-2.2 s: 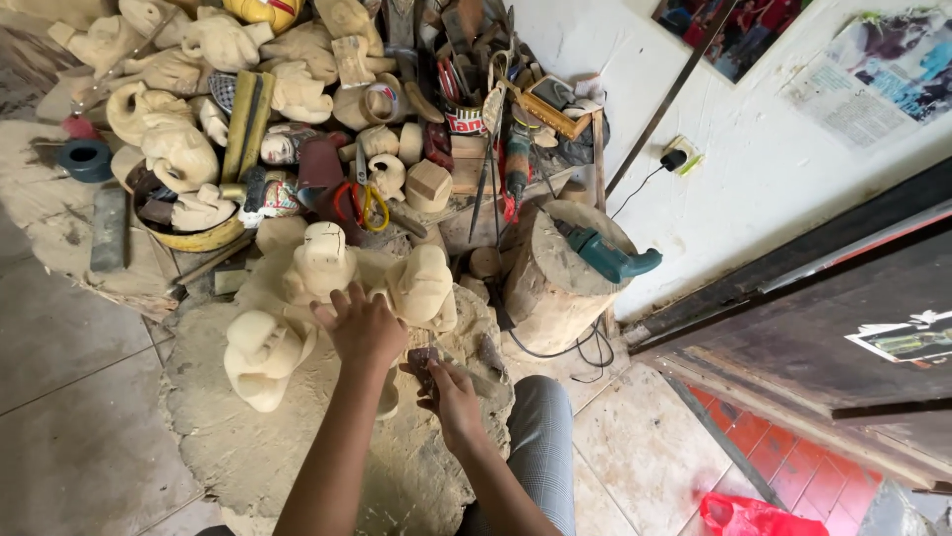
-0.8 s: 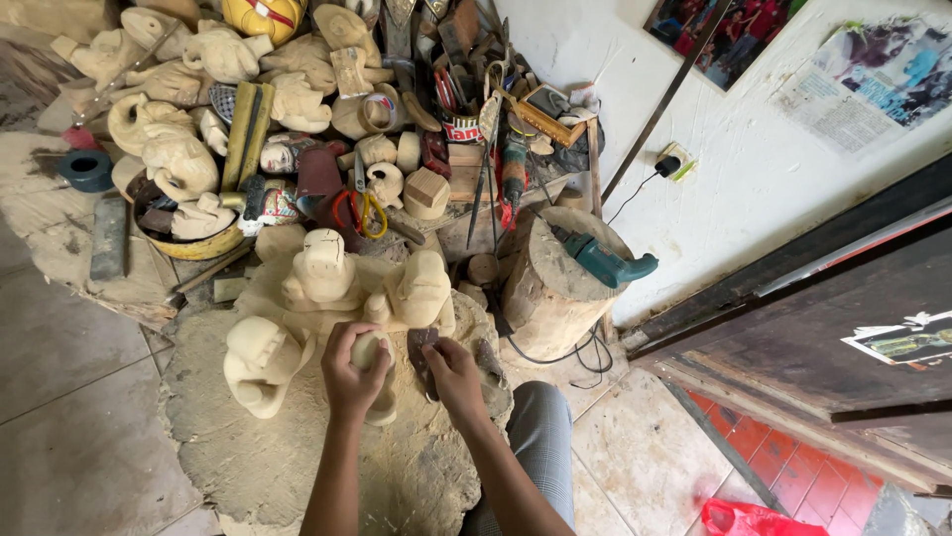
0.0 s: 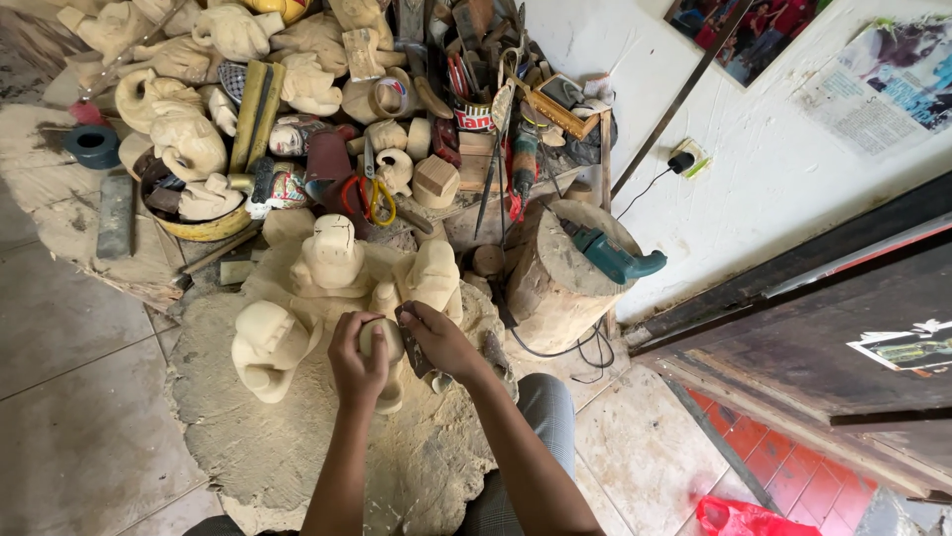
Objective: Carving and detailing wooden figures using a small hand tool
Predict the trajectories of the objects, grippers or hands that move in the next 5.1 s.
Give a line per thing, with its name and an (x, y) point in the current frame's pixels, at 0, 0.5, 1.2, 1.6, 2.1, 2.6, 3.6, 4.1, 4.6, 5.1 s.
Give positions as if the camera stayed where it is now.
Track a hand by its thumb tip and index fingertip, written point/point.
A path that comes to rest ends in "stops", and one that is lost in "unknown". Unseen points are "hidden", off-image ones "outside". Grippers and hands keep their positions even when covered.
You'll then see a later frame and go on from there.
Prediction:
dark maroon sandpaper piece: (414, 344) (411, 344) (400, 328) (404, 336) (408, 348) (389, 323) hidden hidden hidden hidden
right hand: (403, 312)/(397, 322) (399, 311)/(392, 324) (386, 317)/(392, 334) (395, 314)/(392, 342) (404, 307)/(395, 332) (382, 318)/(393, 341) (388, 338)/(383, 336) (394, 334)/(397, 350) (383, 318)/(387, 333) (383, 313)/(382, 325)

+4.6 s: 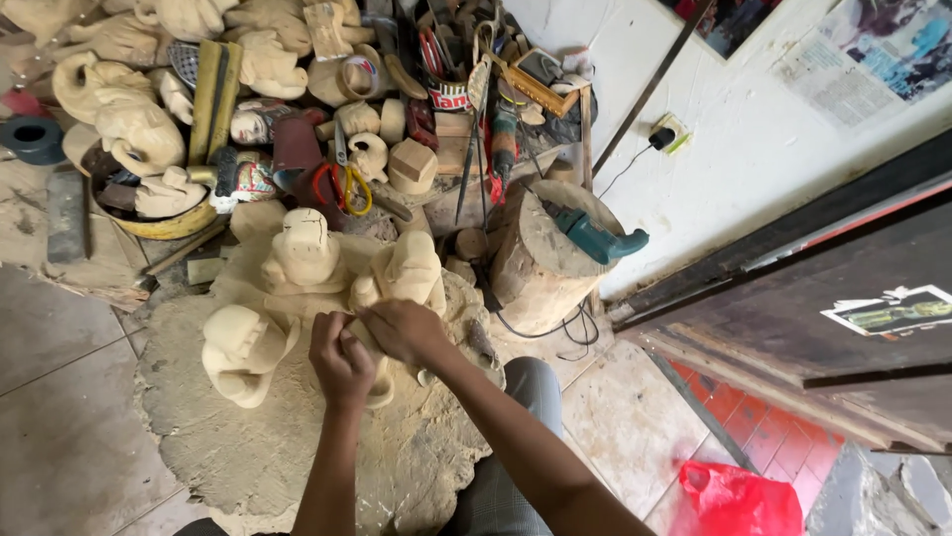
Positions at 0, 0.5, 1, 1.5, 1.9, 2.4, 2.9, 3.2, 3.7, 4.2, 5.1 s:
small carved wooden figure: (370, 351) (370, 353) (361, 354) (354, 358) (355, 370) (354, 352) stops
curled dusty gray-brown sandpaper piece: (425, 377) (425, 377) (425, 377) (425, 377) (431, 368) (394, 340) (378, 336) (371, 326) (380, 337) (373, 326) (378, 332)
left hand: (346, 333)/(358, 329) (345, 332)/(357, 327) (336, 327)/(348, 325) (374, 335)/(365, 324) (354, 319)/(363, 328) (352, 331)/(346, 320) (343, 333)/(349, 320) stops
right hand: (360, 316)/(365, 330) (359, 311)/(360, 322) (423, 348)/(417, 383) (432, 350)/(425, 351) (430, 356)/(428, 355) (376, 334)/(377, 324) (376, 342)/(372, 322) (374, 336)/(368, 315) (382, 352)/(382, 329) (376, 337)/(373, 314) (379, 347)/(378, 323)

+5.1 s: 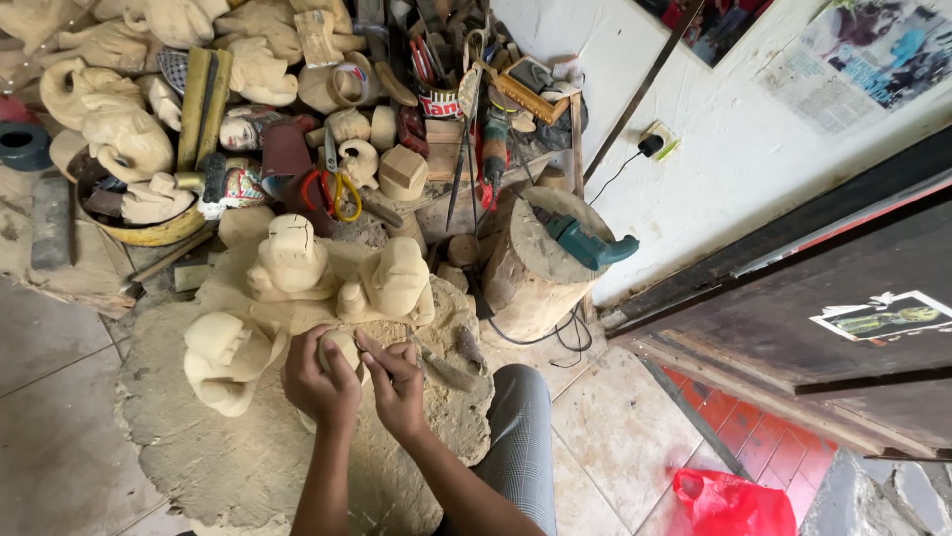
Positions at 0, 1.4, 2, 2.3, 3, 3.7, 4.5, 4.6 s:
dark maroon sandpaper piece: hidden hidden hidden hidden hidden (416, 361) (390, 345) (385, 343)
curled dusty gray-brown sandpaper piece: (361, 341) (364, 343) (358, 337) (353, 331) (386, 344) (423, 395) hidden hidden
right hand: (365, 355)/(364, 331) (367, 358)/(366, 334) (362, 354)/(361, 332) (356, 344)/(353, 324) (379, 347)/(371, 341) (424, 349)/(416, 353) (391, 348)/(388, 345) (384, 345)/(378, 339)

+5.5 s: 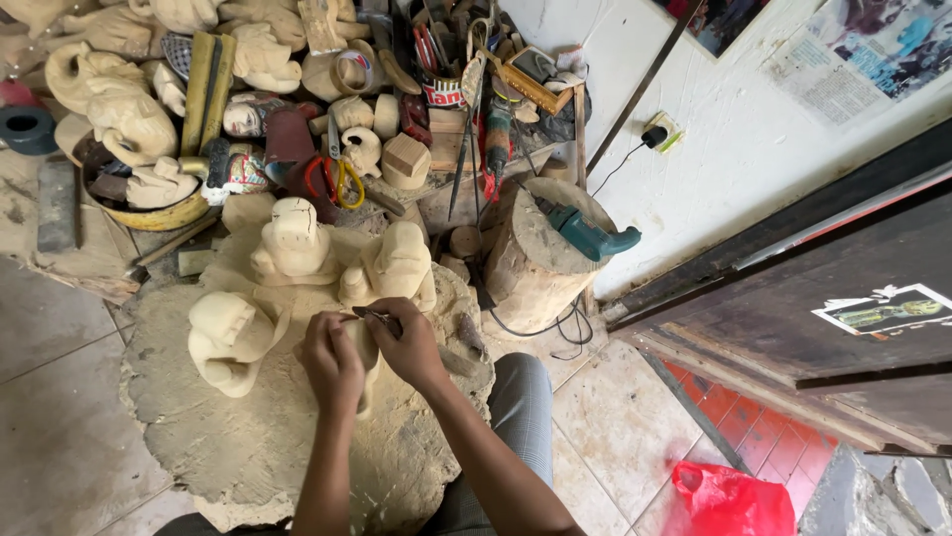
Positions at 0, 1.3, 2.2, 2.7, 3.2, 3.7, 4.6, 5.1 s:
dark maroon sandpaper piece: (373, 316) (384, 343) (369, 330) (368, 326) (364, 314) (403, 306) (374, 314) (379, 313)
right hand: (368, 318)/(370, 308) (365, 333)/(364, 323) (373, 334)/(364, 311) (380, 338)/(363, 318) (368, 323)/(352, 307) (419, 304)/(402, 308) (378, 311)/(375, 315) (385, 305)/(377, 304)

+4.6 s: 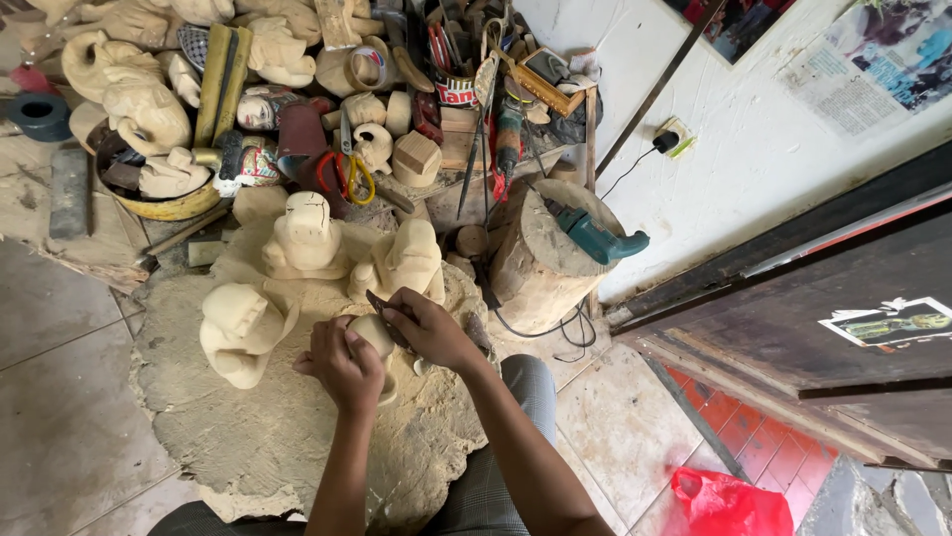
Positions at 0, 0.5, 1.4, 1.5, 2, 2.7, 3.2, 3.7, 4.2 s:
right hand: (389, 312)/(386, 315) (396, 305)/(388, 305) (382, 316)/(391, 332) (376, 314)/(385, 332) (375, 311)/(386, 332) (371, 310)/(386, 333) (379, 325)/(392, 343) (378, 322)/(388, 340) (370, 304)/(381, 319)

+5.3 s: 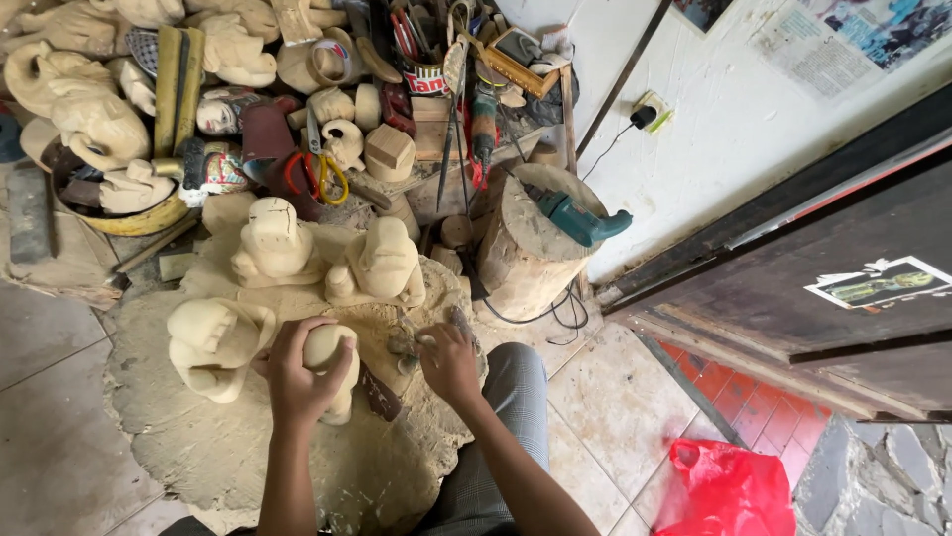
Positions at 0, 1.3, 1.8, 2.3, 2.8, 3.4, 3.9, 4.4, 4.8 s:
small carved wooden figure: (330, 360) (334, 363) (335, 358) (346, 401) (346, 401) (346, 401) (346, 401) (336, 361) (329, 349)
curled dusty gray-brown sandpaper piece: (403, 350) (392, 347) (386, 333) (400, 333) (383, 341) (384, 337) (402, 325) (371, 324) (357, 341)
left hand: (348, 341)/(331, 321) (321, 332)/(327, 321) (315, 336)/(324, 324) (391, 352)/(367, 307) (366, 344)/(358, 331) (368, 350)/(368, 333) (380, 360)/(365, 329) (322, 327)/(330, 312) (304, 333)/(329, 320)
right hand: (418, 349)/(417, 335) (393, 343)/(395, 340) (401, 328)/(396, 322) (409, 345)/(397, 345) (434, 345)/(397, 321) (400, 335)/(402, 307) (420, 315)/(410, 311) (359, 338)/(361, 324) (350, 348)/(345, 333)

